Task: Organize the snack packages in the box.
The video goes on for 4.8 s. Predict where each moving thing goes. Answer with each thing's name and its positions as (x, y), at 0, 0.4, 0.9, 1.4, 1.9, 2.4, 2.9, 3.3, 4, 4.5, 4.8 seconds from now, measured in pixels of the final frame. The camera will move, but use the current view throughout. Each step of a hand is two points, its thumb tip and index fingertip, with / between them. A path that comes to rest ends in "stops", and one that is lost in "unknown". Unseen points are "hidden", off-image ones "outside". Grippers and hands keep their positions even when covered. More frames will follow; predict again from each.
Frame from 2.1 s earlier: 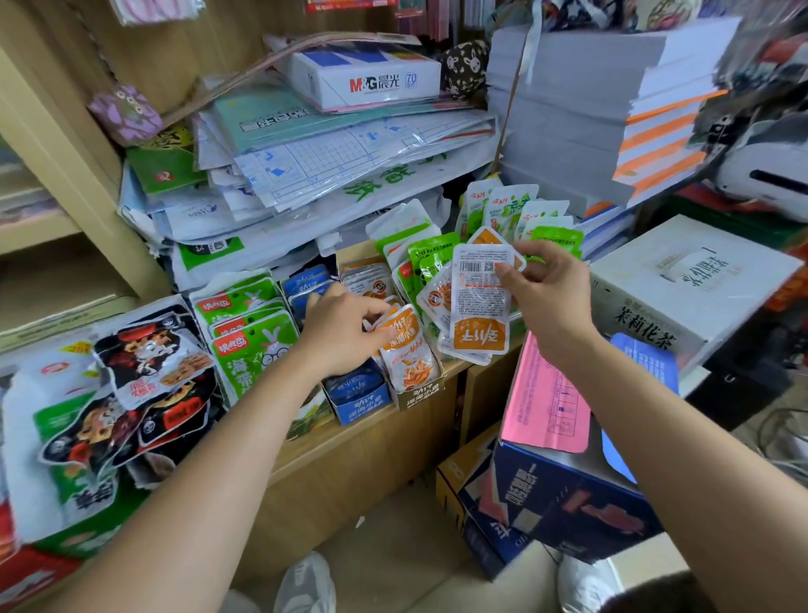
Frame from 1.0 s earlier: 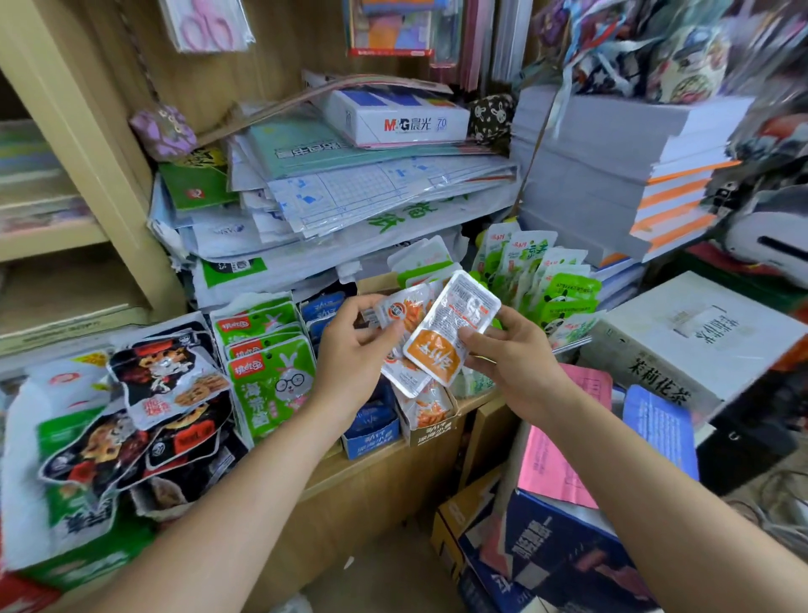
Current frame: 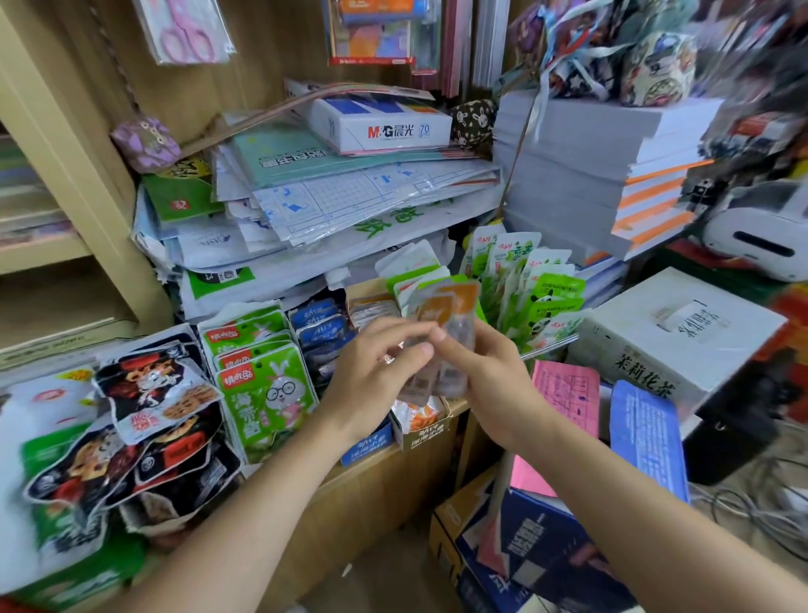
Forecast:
bunch of orange snack packets: (442, 339) (436, 357) (433, 364) (490, 349) (464, 364) (464, 367) (447, 364) (479, 330) (491, 346) (482, 338) (435, 373)
orange snack packet: hidden hidden (393, 330) (387, 320) (417, 328) (413, 360) (442, 345) (480, 322) (491, 346) (482, 338) (437, 373)
left hand: (431, 346)/(442, 324) (425, 349)/(396, 306) (433, 352)/(407, 312) (370, 322)/(362, 303) (413, 340)/(394, 312) (420, 353)/(406, 337) (431, 355)/(428, 327) (387, 335)/(385, 297) (407, 372)/(395, 349) (405, 356)/(400, 341) (388, 335)/(387, 314)
right hand: (433, 334)/(427, 324) (436, 355)/(436, 338) (432, 348)/(427, 337) (489, 329)/(488, 325) (450, 345)/(456, 335) (441, 343)/(444, 330) (442, 338)/(447, 324) (473, 327)/(483, 308) (487, 349)/(492, 327) (480, 342)/(487, 320) (437, 378)/(443, 340)

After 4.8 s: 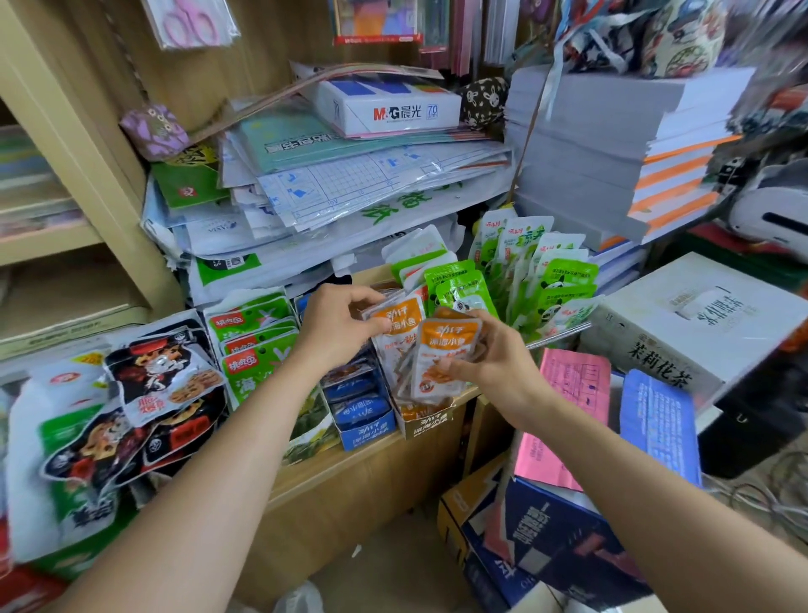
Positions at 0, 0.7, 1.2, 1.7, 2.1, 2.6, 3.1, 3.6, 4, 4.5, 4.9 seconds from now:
bunch of orange snack packets: (439, 360) (417, 372) (417, 367) (415, 381) (421, 387) (424, 392) (431, 404) (431, 397) (427, 391) (416, 378) (417, 382)
orange snack packet: (441, 360) (417, 372) (417, 367) (415, 381) (421, 391) (424, 398) (429, 411) (428, 403) (425, 396) (416, 389) (419, 390)
left hand: (392, 322)/(392, 300) (413, 359)/(408, 308) (414, 351)/(405, 310) (422, 362)/(412, 323) (416, 393)/(416, 364) (395, 311)/(401, 312) (397, 343)/(398, 336) (383, 286)/(388, 280) (387, 316)/(391, 310) (386, 320)/(383, 287) (385, 287)/(381, 282)
right hand: (440, 365)/(448, 326) (427, 374)/(437, 358) (450, 387)/(444, 351) (455, 392)/(460, 337) (436, 394)/(427, 355) (424, 402)/(421, 366) (442, 410)/(424, 371) (439, 407)/(427, 370) (433, 399)/(424, 363) (421, 384)/(415, 349) (418, 373)/(416, 343)

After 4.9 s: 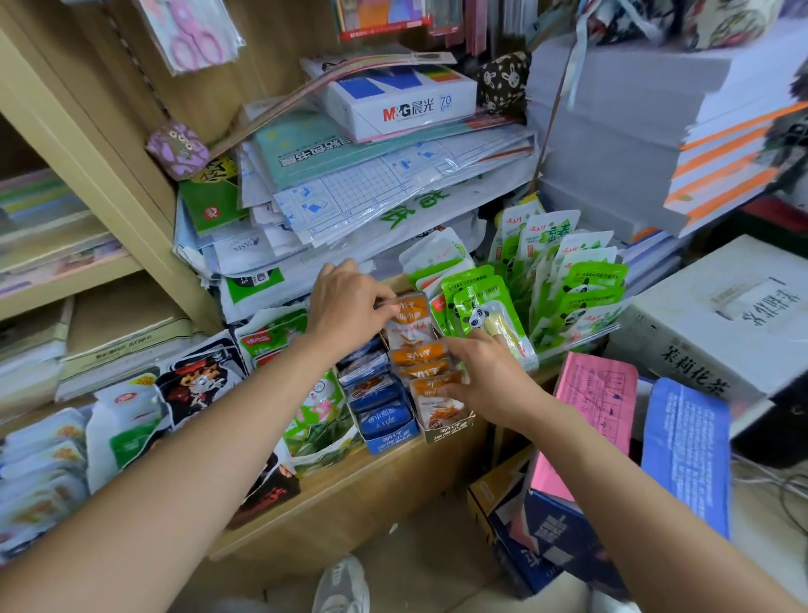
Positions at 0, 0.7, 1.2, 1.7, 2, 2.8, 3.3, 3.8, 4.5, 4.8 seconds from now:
bunch of orange snack packets: (436, 393) (427, 381) (423, 370) stops
orange snack packet: (438, 399) (430, 386) (426, 372) stops
blue snack packet: hidden hidden hidden hidden hidden (364, 373) (362, 367) (415, 341) (379, 381) (363, 366)
left hand: (401, 301)/(398, 294) (413, 335)/(416, 300) (399, 318)/(404, 303) (433, 344)/(403, 285) (434, 347)/(402, 285) (372, 380)/(358, 359) (366, 369)/(361, 345) (352, 330)/(349, 320) (353, 351)/(352, 335) (371, 394)/(364, 354)
right hand: (436, 386)/(433, 356) (420, 363)/(427, 291) (447, 430)/(440, 411) (459, 479)/(441, 412) (450, 462)/(438, 407) (409, 402)/(402, 358) (408, 405)/(392, 377) (442, 334)/(431, 316) (405, 369)/(408, 364) (393, 355)/(394, 352)

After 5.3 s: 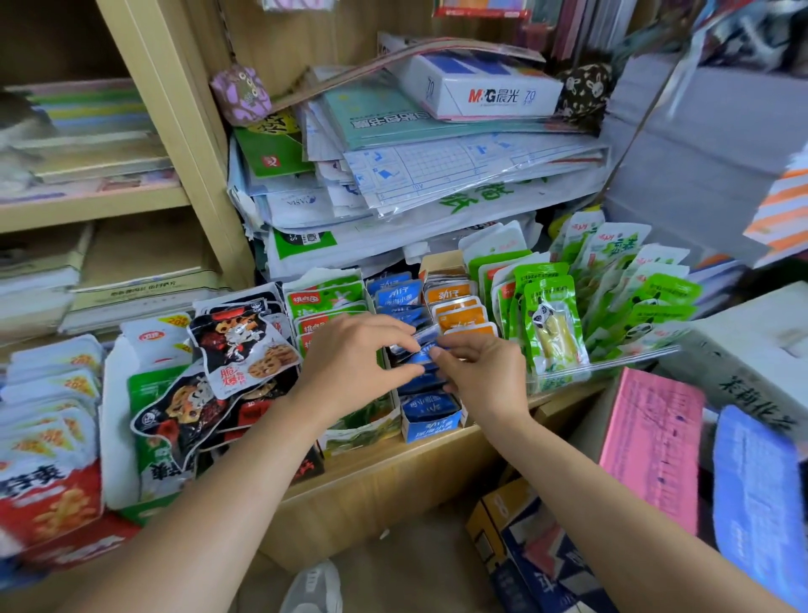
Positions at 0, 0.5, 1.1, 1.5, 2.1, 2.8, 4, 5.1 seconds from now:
blue snack packet: (417, 346) (422, 369) (436, 394) (441, 413) (429, 382) (443, 393) (439, 403) hidden
blue snack packet: hidden hidden (463, 459) (463, 459) (463, 459) (463, 459) (459, 476) (462, 437)
small blue snack box: (427, 402) (427, 406) (444, 439) (452, 451) (443, 422) (463, 442) (449, 459) (449, 459)
left hand: (424, 369)/(421, 351) (422, 375)/(428, 353) (438, 413)/(449, 390) (444, 442)/(451, 396) (430, 383)/(436, 364) (435, 390)/(457, 400) (430, 405)/(456, 393) (457, 441)/(458, 413)
right hand: (434, 351)/(440, 344) (449, 444)/(441, 407) (478, 484)/(470, 460) (449, 487)/(486, 435) (421, 443)/(464, 412) (435, 466)/(474, 421) (477, 457)/(474, 452) (478, 421)/(481, 414)

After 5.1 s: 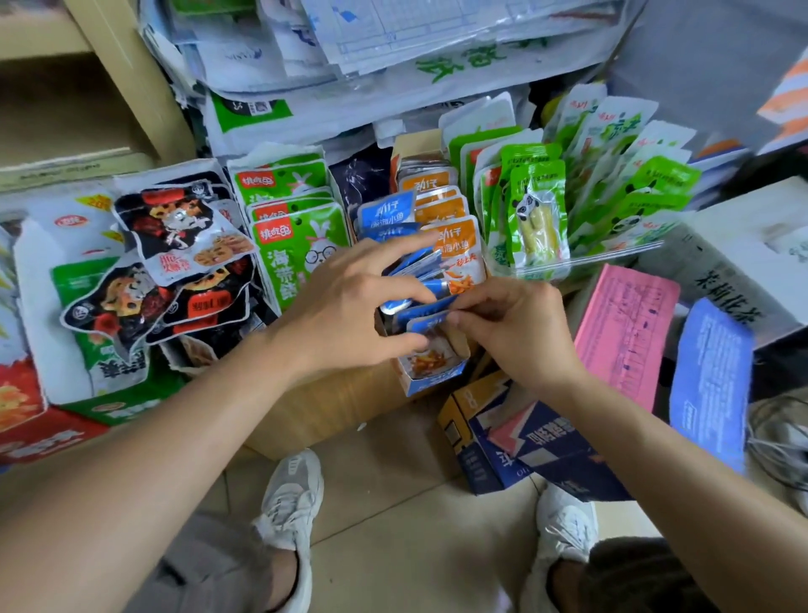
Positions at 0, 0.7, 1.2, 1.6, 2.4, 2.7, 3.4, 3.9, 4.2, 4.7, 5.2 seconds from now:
blue snack packet: (433, 321) (430, 325) (430, 318) (433, 317) (436, 298) (434, 318) (423, 316) (418, 317) (416, 323) (433, 350) (437, 354)
left hand: (429, 333)/(431, 306) (425, 303)/(431, 297) (415, 308)/(421, 289) (420, 306)/(423, 286) (425, 299)/(402, 234) (389, 317)/(398, 279) (392, 285)/(391, 277) (412, 301)/(417, 284) (384, 298)/(406, 280) (398, 304)/(398, 301) (429, 317)/(414, 275)
right hand: (451, 314)/(456, 307) (462, 323)/(461, 317) (447, 389)/(439, 358) (461, 364)/(454, 356) (454, 295)/(465, 254) (450, 308)/(453, 265) (438, 304)/(446, 265) (438, 308)/(443, 262) (425, 327)/(425, 283) (445, 351)/(443, 332) (447, 355)/(445, 341)

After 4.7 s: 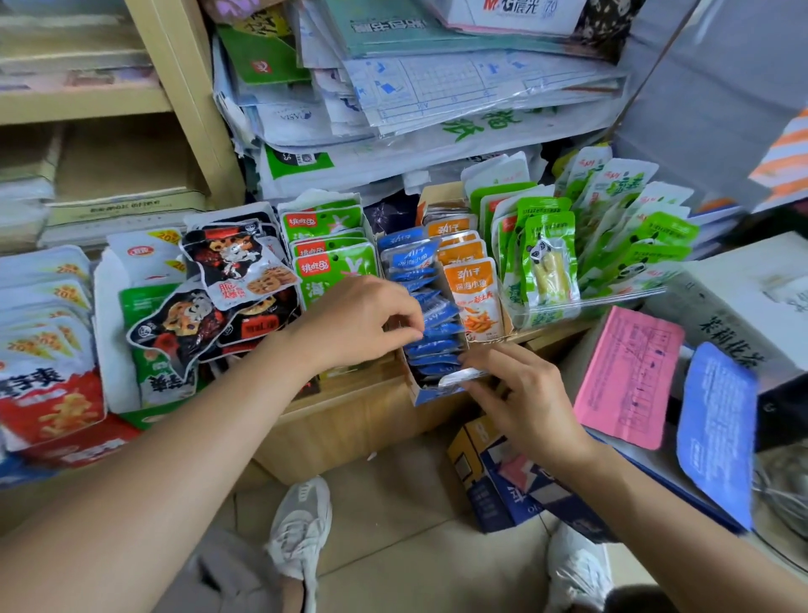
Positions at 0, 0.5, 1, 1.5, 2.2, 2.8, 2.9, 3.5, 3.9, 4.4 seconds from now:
blue snack packet: (460, 377) (459, 381) (462, 384) (460, 376) (450, 349) (426, 317) (427, 314) (432, 336) stops
small blue snack box: (429, 350) (429, 350) (429, 350) (429, 350) (429, 350) (429, 350) (429, 350) (427, 335) stops
left hand: (422, 335)/(422, 333) (451, 348)/(437, 310) (445, 342)/(438, 315) (432, 310)/(427, 312) (424, 285)/(426, 265) (415, 298)/(429, 252) (413, 295)/(422, 251) (428, 320)/(435, 284) (429, 324)/(429, 284) (425, 350)/(430, 336)
right hand: (465, 380)/(463, 363) (466, 384)/(464, 371) (468, 386)/(463, 371) (468, 377)/(462, 364) (455, 349)/(460, 329) (429, 313)/(444, 263) (432, 325)/(453, 269) (424, 357)/(448, 302) (437, 360)/(472, 299) (453, 346)/(465, 325)

